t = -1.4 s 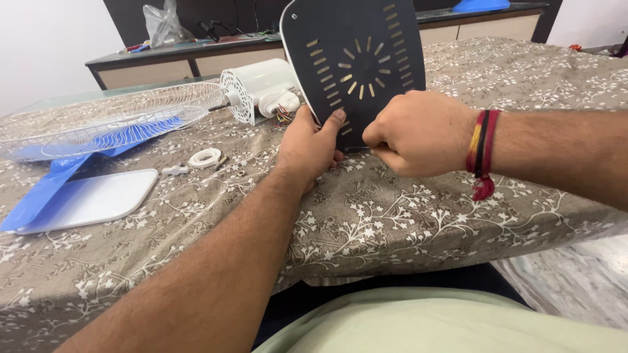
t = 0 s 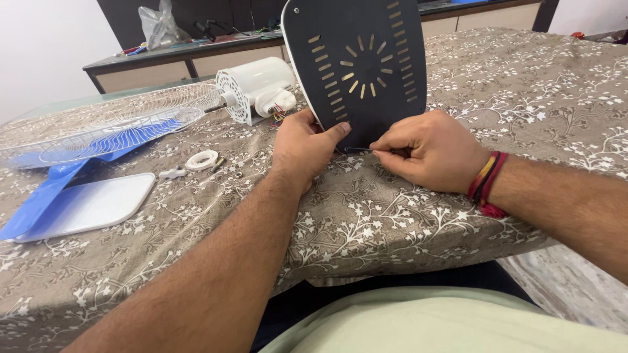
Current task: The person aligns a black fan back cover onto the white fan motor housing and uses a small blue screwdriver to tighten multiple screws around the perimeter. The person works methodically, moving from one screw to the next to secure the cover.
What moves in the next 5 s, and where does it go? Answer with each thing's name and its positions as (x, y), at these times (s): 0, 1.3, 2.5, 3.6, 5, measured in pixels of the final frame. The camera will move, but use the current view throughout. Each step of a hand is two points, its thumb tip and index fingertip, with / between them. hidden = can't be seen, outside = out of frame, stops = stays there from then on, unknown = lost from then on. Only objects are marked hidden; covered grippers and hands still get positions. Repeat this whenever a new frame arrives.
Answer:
small blue screwdriver: (366, 149) (357, 150) (359, 150) (357, 152) (413, 90)
left hand: (346, 127)/(342, 120) (338, 108)/(341, 122) (337, 111)/(339, 122) (339, 112)/(340, 124) (313, 102)/(318, 100)
right hand: (379, 157)/(377, 153) (375, 158)/(377, 164) (368, 153)/(379, 167) (371, 157)/(378, 167) (414, 95)/(409, 99)

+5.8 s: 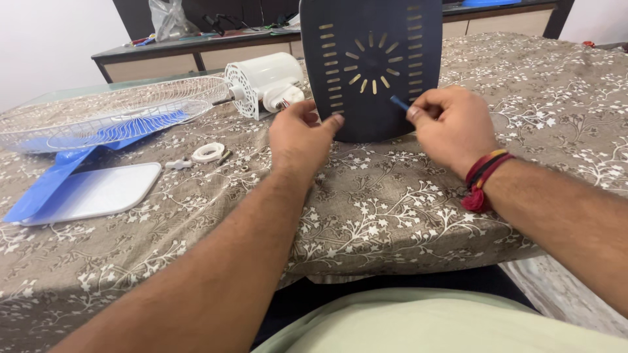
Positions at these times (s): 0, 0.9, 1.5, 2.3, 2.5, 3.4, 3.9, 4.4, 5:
fan base with black vented cover: (371, 61) (380, 62) (380, 62) (380, 62) (380, 62) (380, 62) (380, 62) (380, 62) (388, 59)
small blue screwdriver: (403, 105) (379, 127) (379, 128) (378, 127) (379, 126) (375, 127) (322, 159) (330, 157) (330, 157)
white plastic ring nut: (208, 152) (208, 152) (225, 154) (261, 147) hidden hidden hidden (218, 148) (218, 148)
small metal screw: hidden hidden hidden hidden (250, 165) (249, 166) (248, 166) (333, 109) hidden
left hand: (336, 120)/(313, 105) (216, 153)/(185, 146) (219, 150)/(200, 143) (265, 156)/(255, 150) (254, 129)/(245, 126) (252, 161)/(256, 146) (251, 160)/(258, 142) (340, 116)/(334, 99) (351, 126)/(330, 120)
right hand: (410, 112)/(412, 113) (384, 138)/(385, 142) (383, 138)/(384, 142) (382, 138)/(384, 143) (383, 137)/(383, 142) (379, 139)/(380, 140) (330, 154)/(329, 144) (338, 122)/(337, 115) (449, 76)/(449, 75)

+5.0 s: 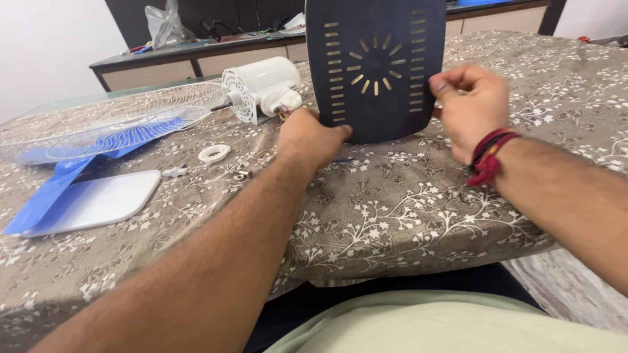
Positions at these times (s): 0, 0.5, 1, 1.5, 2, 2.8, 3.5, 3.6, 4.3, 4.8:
fan base with black vented cover: (375, 63) (358, 81) (364, 82) (366, 76) (368, 75) (370, 73) (364, 76) stops
small blue screwdriver: (341, 160) (341, 160) (341, 160) (341, 160) (341, 160) (341, 160) (341, 160) (341, 160) (326, 167) (334, 124)
left hand: (341, 129)/(321, 123) (304, 69)/(281, 63) (317, 125)/(316, 117) (323, 124)/(322, 113) (324, 122)/(326, 115) (323, 140)/(327, 121) (329, 148)/(324, 122) (329, 147)/(321, 120) (323, 140)/(317, 115) (320, 146)/(314, 111)
right hand: (436, 77)/(436, 77) (380, 129)/(371, 129) (357, 142)/(355, 139) (338, 153)/(333, 149) (335, 148)/(330, 147) (335, 148)/(335, 146) (335, 153)/(340, 147) (341, 153)/(345, 148) (353, 165)/(343, 163) (352, 124)/(350, 127)

